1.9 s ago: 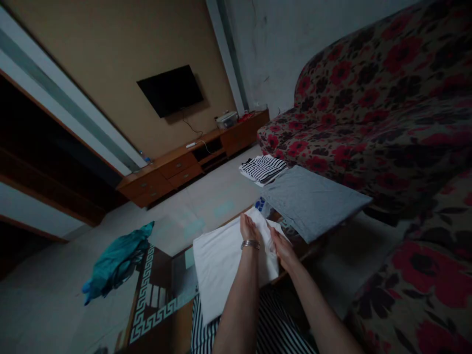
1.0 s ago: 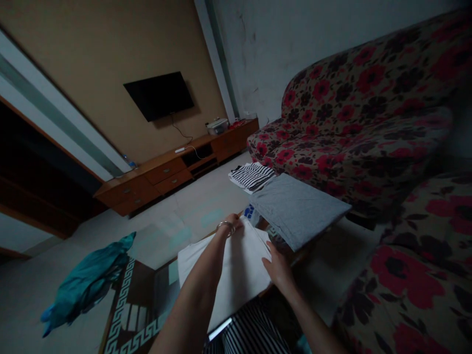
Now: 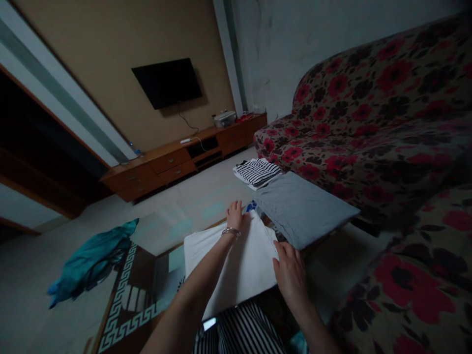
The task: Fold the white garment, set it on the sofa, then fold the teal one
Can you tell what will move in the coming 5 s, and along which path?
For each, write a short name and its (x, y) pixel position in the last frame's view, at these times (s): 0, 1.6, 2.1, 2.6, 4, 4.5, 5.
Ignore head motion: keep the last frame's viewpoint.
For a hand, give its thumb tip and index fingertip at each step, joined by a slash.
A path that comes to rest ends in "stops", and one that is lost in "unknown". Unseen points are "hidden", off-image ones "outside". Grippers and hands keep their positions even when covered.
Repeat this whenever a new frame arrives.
white garment: (237, 265) (228, 256) (168, 235) (225, 267) (229, 277) (225, 271) (226, 255)
left hand: (247, 214)/(244, 204) (185, 232)/(188, 230) (181, 275)/(187, 249) (246, 343)/(244, 310) (201, 238)/(193, 236) (199, 228)/(197, 226) (176, 204)/(176, 196)
right hand: (275, 257)/(271, 241) (254, 228)/(252, 226) unknown

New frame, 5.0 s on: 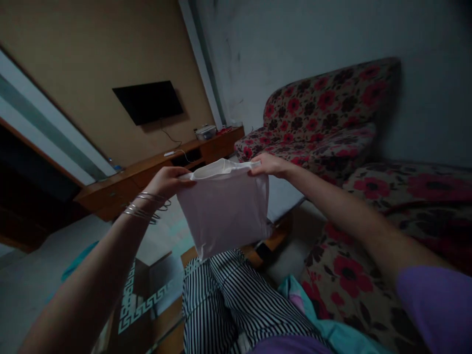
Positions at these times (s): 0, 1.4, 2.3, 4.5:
white garment: (225, 208) (268, 191) (273, 194) (271, 199)
teal garment: (80, 259) hidden hidden (154, 263)
left hand: (195, 179)/(191, 178) (245, 184)/(242, 184) (263, 192)/(254, 185) (189, 288)/(189, 271)
right hand: (248, 176)/(248, 174) (263, 170)/(261, 169) (259, 182)/(257, 179) (244, 250)/(232, 251)

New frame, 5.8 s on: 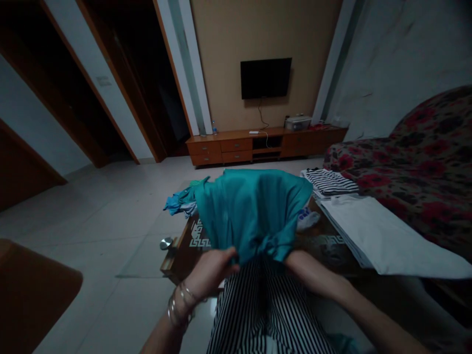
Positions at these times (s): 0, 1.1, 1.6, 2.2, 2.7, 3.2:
teal garment: (252, 211) (258, 246) (257, 224) (260, 255) stops
left hand: (231, 277)/(229, 270) (195, 235)/(191, 231) (227, 236)/(229, 231) (235, 269)/(235, 271) (243, 240)/(242, 241) (238, 246)/(240, 244)

